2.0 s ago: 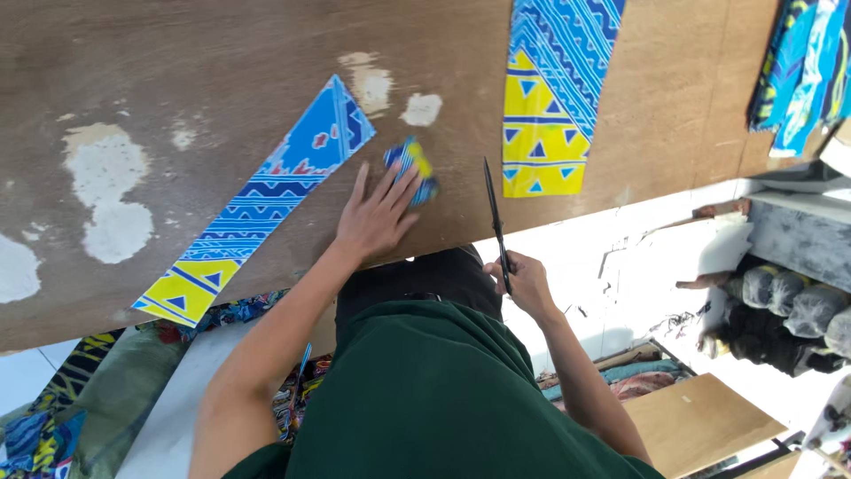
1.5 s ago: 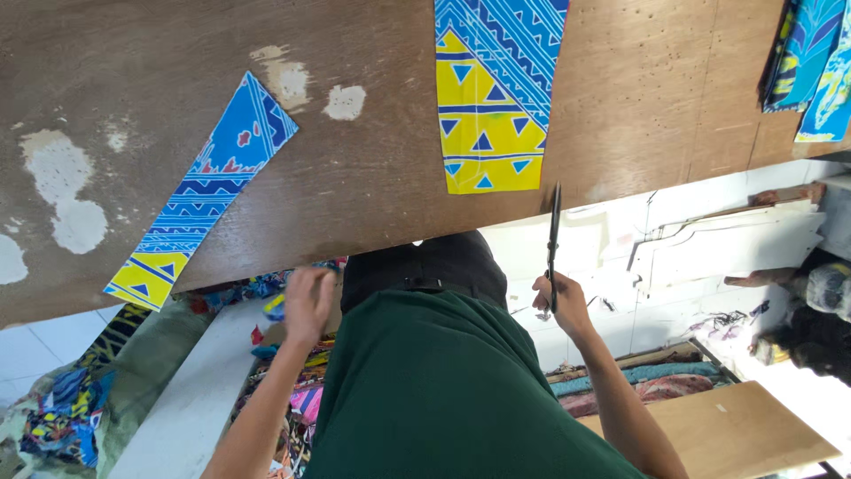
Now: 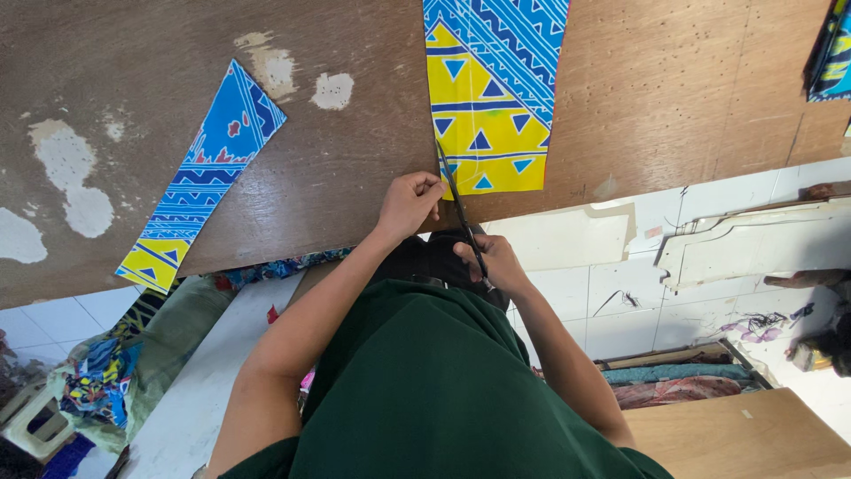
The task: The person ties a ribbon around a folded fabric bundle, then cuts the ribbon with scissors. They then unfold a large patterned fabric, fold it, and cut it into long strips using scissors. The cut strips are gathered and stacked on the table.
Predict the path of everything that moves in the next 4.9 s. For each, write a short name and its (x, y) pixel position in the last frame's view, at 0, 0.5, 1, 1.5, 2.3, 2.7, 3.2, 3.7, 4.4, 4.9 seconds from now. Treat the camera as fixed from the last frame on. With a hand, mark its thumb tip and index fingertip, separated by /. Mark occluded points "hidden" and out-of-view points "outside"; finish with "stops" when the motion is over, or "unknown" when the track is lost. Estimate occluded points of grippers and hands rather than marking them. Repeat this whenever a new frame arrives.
black tailor's scissors: (464, 220) (460, 223) (571, 242) (598, 256) (492, 234) (493, 227) (489, 227) (487, 224) (487, 219) (561, 239)
large blue and yellow patterned fabric piece: (495, 73) (495, 73) (495, 73) (498, 56) (483, 85) (485, 72) (484, 72) (475, 50) (473, 32) (414, 11)
tiny yellow fabric snippet: (445, 186) (412, 199) hidden hidden hidden hidden hidden hidden hidden hidden
left hand: (443, 185)/(445, 190) (406, 211)/(405, 217) (451, 182)/(455, 156) (555, 181)/(575, 140) (398, 86)/(397, 40) (365, 1)/outside (359, 28)/(360, 29) (358, 10)/outside (423, 61)/(427, 9) (367, 43)/outside
right hand: (456, 245)/(467, 261) (455, 260)/(477, 270) (544, 279)/(546, 287) (568, 292)/(567, 297) (487, 271)/(509, 284) (490, 268)/(507, 277) (486, 265)/(511, 276) (487, 264)/(507, 272) (482, 263)/(499, 262) (542, 271)/(540, 279)

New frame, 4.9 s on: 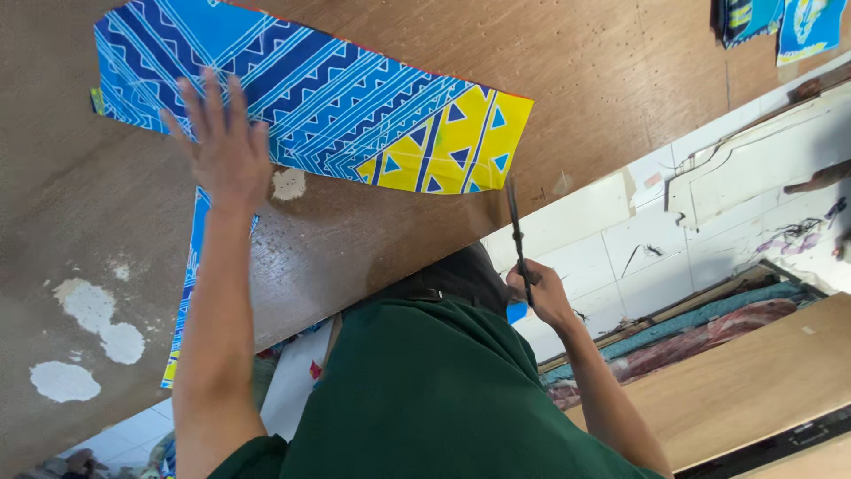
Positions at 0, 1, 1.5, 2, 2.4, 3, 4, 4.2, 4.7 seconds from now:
black tailor's scissors: (519, 239) (484, 228) (482, 227) (498, 232) (509, 221) (529, 194) (547, 163) (530, 161) (494, 148)
large blue and yellow patterned fabric piece: (299, 100) (320, 80) stops
left hand: (277, 122)/(247, 76) (461, 175)/(473, 135) (456, 172)/(470, 133) (462, 181)/(474, 142) (463, 178)/(473, 140) (463, 205)/(472, 171) (486, 209)/(492, 177) (488, 207)/(494, 176) (486, 202)/(489, 175)
right hand: (507, 275)/(509, 281) (473, 261)/(473, 273) (471, 258)/(475, 273) (493, 265)/(502, 280) (506, 260)/(527, 275) (536, 233)/(554, 239) (567, 200)/(604, 189) (549, 197)/(584, 186) (510, 187)/(535, 180)

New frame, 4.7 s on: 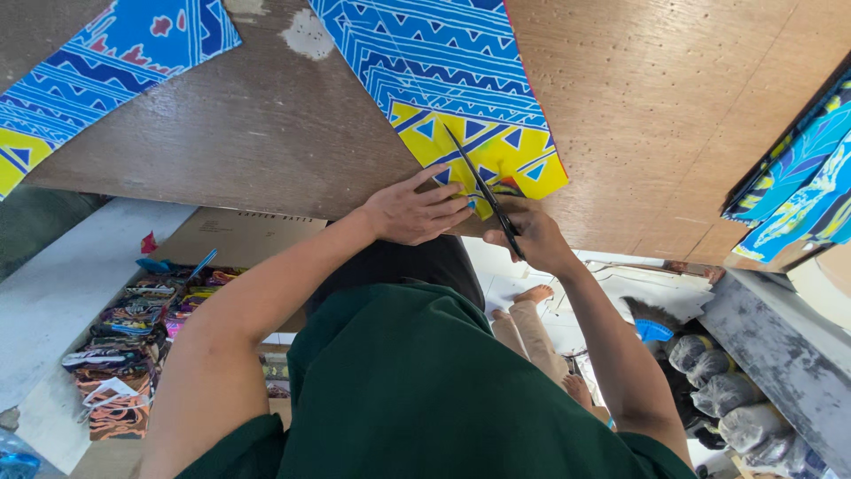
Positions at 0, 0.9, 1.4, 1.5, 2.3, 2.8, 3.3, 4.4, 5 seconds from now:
black tailor's scissors: (487, 192) (477, 169) (474, 145) (469, 133) (460, 104) (460, 77) (457, 58) (480, 14) (466, 90)
left hand: (448, 231)/(467, 211) (403, 89)/(385, 15) (416, 92)/(401, 15) (421, 95)/(404, 19) outside outside outside outside outside
right hand: (483, 236)/(498, 239) (472, 216)/(493, 230) (466, 188)/(479, 200) (463, 181)/(477, 194) (452, 152)/(465, 173) (448, 127)/(462, 145) (443, 110)/(457, 136) (470, 76)/(486, 92) (450, 144)/(461, 162)

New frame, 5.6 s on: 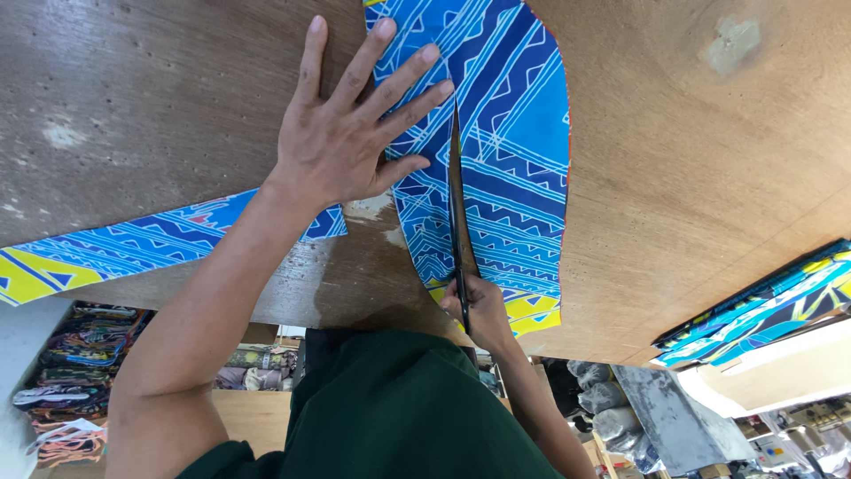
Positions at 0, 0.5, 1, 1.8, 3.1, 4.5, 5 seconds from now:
black tailor's scissors: (456, 233) (452, 234) (448, 233) (442, 218) (442, 215) (477, 193) (510, 182)
left hand: (423, 166)/(442, 88) (419, 173)/(439, 93) (417, 191)/(443, 88) (414, 192)/(434, 77) (415, 193)/(433, 73) (413, 157)/(411, 53) (420, 158)/(419, 51)
right hand: (441, 299)/(449, 299) (433, 301)/(442, 300) (424, 297)/(435, 301) (416, 276)/(423, 282) (410, 270)/(420, 280) (453, 253)/(465, 259) (499, 247)/(516, 251)

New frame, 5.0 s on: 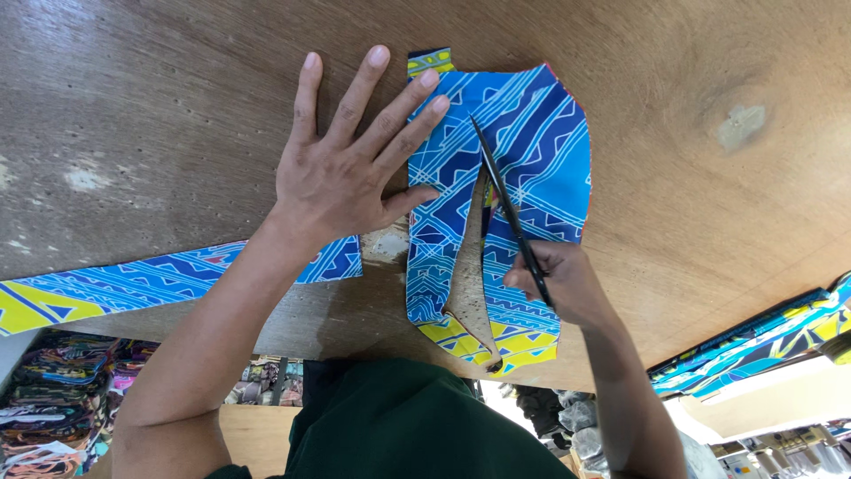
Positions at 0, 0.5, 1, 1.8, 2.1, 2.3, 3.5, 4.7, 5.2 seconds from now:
black tailor's scissors: (512, 216) (534, 205) (560, 185) (585, 163) (574, 159) (579, 150) (665, 247) (664, 229) (427, 275)
large blue and yellow patterned fabric piece: (529, 202) (529, 202) (529, 202) (529, 202) (529, 202) (529, 202) (633, 168) (597, 142) (597, 142)
narrow patterned fabric strip with rounded end: hidden hidden hidden hidden hidden (448, 238) (430, 263) (415, 248) (403, 188)
left hand: (433, 201)/(440, 108) (434, 201)/(442, 105) (440, 201)/(444, 104) (443, 217)/(442, 118) (441, 222)/(432, 129) (448, 217)/(427, 114) (408, 241)/(410, 238) (388, 263)/(392, 250) (373, 80)/outside
right hand: (504, 278)/(519, 280) (540, 271)/(556, 269) (579, 250)/(581, 238) (616, 235)/(654, 217) (617, 229)/(661, 204) (610, 224)/(641, 199) (611, 272)/(602, 274) (613, 249)/(603, 256) (422, 332)/(428, 316)

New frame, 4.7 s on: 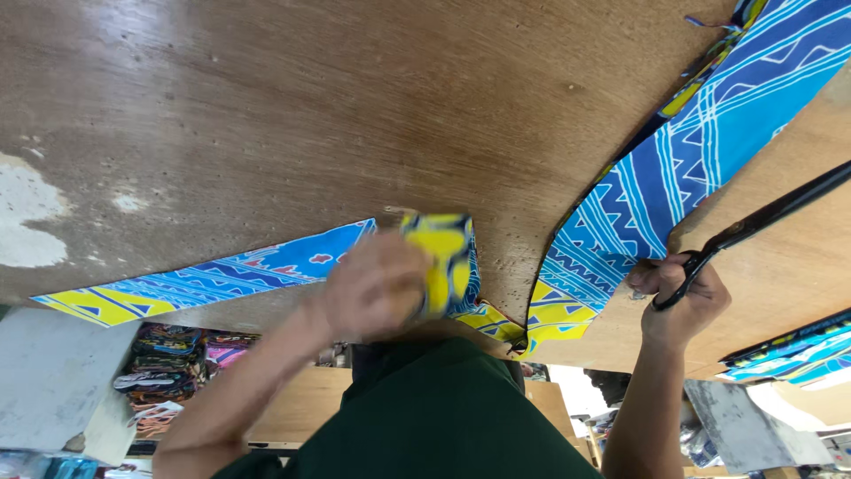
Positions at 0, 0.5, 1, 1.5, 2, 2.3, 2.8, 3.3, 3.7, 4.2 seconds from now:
black tailor's scissors: (731, 237) (468, 293) (408, 261) (405, 248) (408, 239) (407, 238) (404, 229) (469, 243) (657, 212) (691, 165)
large blue and yellow patterned fabric piece: (672, 166) (672, 166) (672, 166) (672, 166) (672, 166) (672, 166) (672, 166) (672, 166) (672, 166) (606, 184)
narrow patterned fabric strip with rounded end: (449, 277) (431, 226) (423, 223) (425, 223) (429, 226) (425, 228) (427, 237) (431, 215) stops
small pointed blue fabric sliver: hidden hidden hidden hidden hidden hidden (379, 154) (345, 127) (240, 30) (240, 30)
left hand: (423, 295)/(425, 285) (393, 128)/(367, 63) (381, 123)/(354, 64) (381, 122)/(364, 83) (380, 124)/(368, 89) (373, 124)/(360, 93) (373, 132)/(361, 98) (335, 106)/(332, 76) (400, 112)/(387, 49) (541, 163)/(576, 86)
right hand: (670, 261)/(659, 267) (467, 352)/(472, 335) (393, 322)/(398, 312) (386, 305)/(393, 307) (387, 296)/(394, 297) (384, 297)/(394, 300) (378, 287)/(388, 292) (446, 285)/(439, 289) (617, 232)/(617, 247) (645, 195)/(685, 208)

